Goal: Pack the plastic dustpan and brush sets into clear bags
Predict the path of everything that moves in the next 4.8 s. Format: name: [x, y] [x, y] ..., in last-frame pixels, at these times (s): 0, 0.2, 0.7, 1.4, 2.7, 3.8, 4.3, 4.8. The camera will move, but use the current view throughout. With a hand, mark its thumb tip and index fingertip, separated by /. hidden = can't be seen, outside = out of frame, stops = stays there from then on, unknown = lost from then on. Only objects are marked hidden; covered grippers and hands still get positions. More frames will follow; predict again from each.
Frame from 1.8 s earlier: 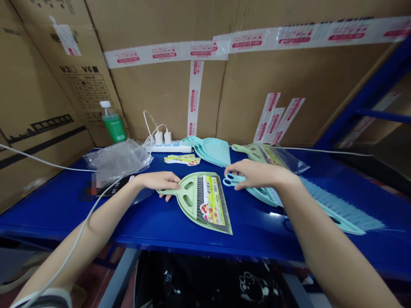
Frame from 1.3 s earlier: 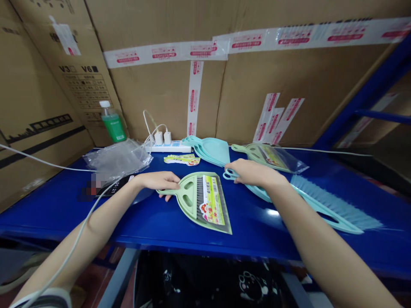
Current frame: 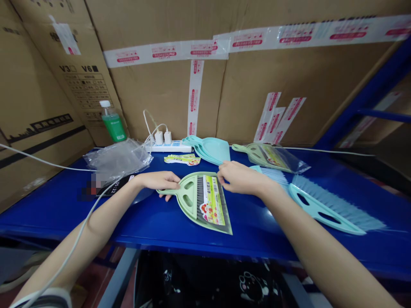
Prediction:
green dustpan and brush set with label: [203, 200] [203, 200] [203, 200] [203, 201] [210, 200] [213, 195] [212, 197] [207, 189]
clear plastic bag: hidden [121, 159] [121, 159] [121, 159] [120, 159] [131, 164] [138, 173] [138, 174]
left hand: [182, 190]/[177, 198] [183, 190]/[178, 198] [184, 190]/[178, 198] [184, 191]/[178, 198] [169, 166]/[165, 172] [164, 182]/[169, 183] [179, 195]/[176, 185] [179, 184]/[177, 180]
right hand: [225, 180]/[224, 187] [227, 181]/[224, 187] [226, 173]/[224, 179] [209, 181]/[206, 175] [214, 174]/[207, 178] [217, 170]/[210, 174] [216, 170]/[210, 176] [215, 158]/[208, 163]

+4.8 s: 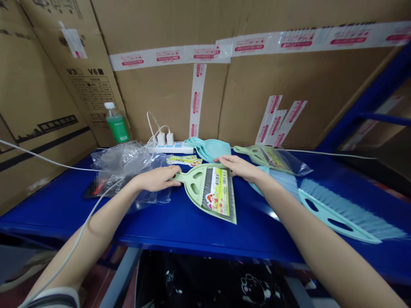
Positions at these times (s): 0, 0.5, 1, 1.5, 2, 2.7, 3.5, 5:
green dustpan and brush set with label: [209, 190] [207, 184] [207, 182] [207, 182] [203, 184] [203, 180] [207, 176] [200, 183]
clear plastic bag: [143, 175] [143, 175] [145, 177] [149, 179] [156, 181] [159, 184] [163, 186] [164, 185]
left hand: [182, 184]/[179, 181] [180, 185]/[175, 182] [162, 170]/[160, 171] [160, 176]/[165, 172] [170, 173]/[177, 170] [170, 174]/[178, 172] [172, 176]/[179, 172] [149, 173]/[147, 173]
right hand: [217, 159]/[210, 164] [214, 175]/[210, 167] [214, 176]/[213, 165] [215, 174]/[213, 164] [211, 177]/[209, 166] [212, 173]/[212, 163] [216, 168]/[214, 159] [209, 177]/[210, 167]

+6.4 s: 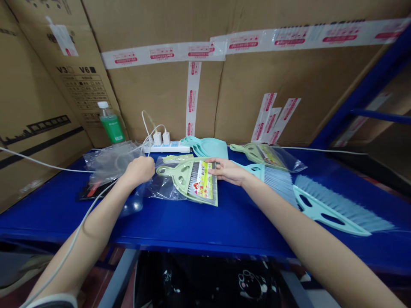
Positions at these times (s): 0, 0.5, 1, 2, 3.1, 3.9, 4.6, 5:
green dustpan and brush set with label: [194, 180] [193, 181] [192, 180] [182, 181] [182, 183] [182, 184] [186, 189] [187, 189]
clear plastic bag: [170, 181] [170, 184] [172, 183] [180, 185] [187, 189] [187, 190] [191, 197] [193, 199]
left hand: [150, 168]/[152, 175] [154, 172]/[157, 178] [155, 174]/[156, 180] [146, 170]/[149, 174] [148, 170]/[148, 168] [149, 169]/[150, 167] [176, 178]/[174, 176] [175, 177]/[177, 176]
right hand: [204, 172]/[204, 163] [202, 174]/[203, 164] [203, 171]/[202, 162] [205, 172]/[201, 163] [210, 187]/[206, 183] [208, 176]/[202, 171] [211, 183]/[213, 186] [206, 175]/[198, 167]

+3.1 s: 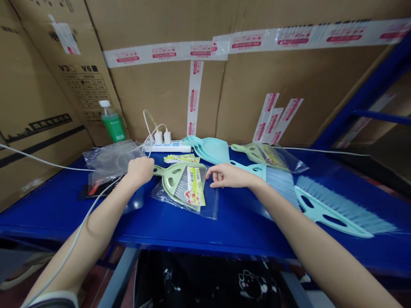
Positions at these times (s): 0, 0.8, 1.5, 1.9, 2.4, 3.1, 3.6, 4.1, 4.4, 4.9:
green dustpan and brush set with label: [182, 183] [182, 184] [187, 189] [188, 189] [193, 189] [203, 191] stops
clear plastic bag: [187, 189] [187, 190] [192, 196] [193, 198] [195, 198] [201, 199] stops
left hand: [149, 169]/[149, 167] [150, 168]/[151, 166] [177, 177]/[175, 176] [176, 176]/[178, 176] [183, 179]/[186, 175] [183, 222]/[202, 194] [181, 208]/[198, 192] [188, 209]/[199, 194] [194, 206]/[201, 196] [194, 199]/[195, 204]
right hand: [211, 187]/[207, 183] [209, 176]/[203, 171] [212, 183]/[214, 186] [207, 175]/[199, 167] [206, 172]/[201, 159] [209, 172]/[211, 178] [212, 171]/[213, 177] stops

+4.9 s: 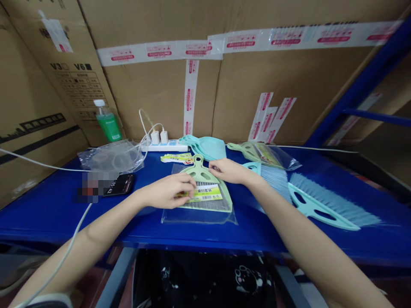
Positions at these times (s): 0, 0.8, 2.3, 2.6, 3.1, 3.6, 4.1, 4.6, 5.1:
left hand: [190, 198]/[192, 202] [191, 200]/[200, 202] [182, 205]/[199, 209] [177, 206]/[196, 211] [182, 206]/[196, 211] [180, 208]/[196, 212] [186, 206]/[197, 208] [185, 203]/[195, 206] [182, 204]/[193, 207]
right hand: [209, 170]/[210, 176] [209, 170]/[210, 177] [207, 169]/[211, 175] [207, 168]/[213, 176] [207, 168]/[205, 173] [205, 169]/[198, 171] [204, 169]/[198, 169] [202, 170]/[197, 167] [204, 173]/[204, 171]

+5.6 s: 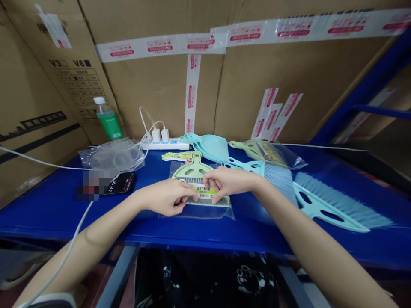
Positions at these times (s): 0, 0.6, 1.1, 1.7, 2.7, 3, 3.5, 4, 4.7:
left hand: [181, 205]/[195, 207] [182, 206]/[192, 209] [179, 196]/[181, 202] [180, 193]/[178, 198] [180, 193]/[180, 198] [179, 192]/[181, 195] [175, 192]/[182, 194] [172, 190]/[181, 193] [169, 190]/[199, 192]
right hand: [208, 207]/[210, 192] [213, 210]/[209, 192] [218, 210]/[207, 195] [208, 204]/[209, 199] [218, 199]/[209, 194] [220, 196]/[210, 192] [221, 196]/[213, 190] [223, 195]/[217, 188] [222, 190]/[216, 188]

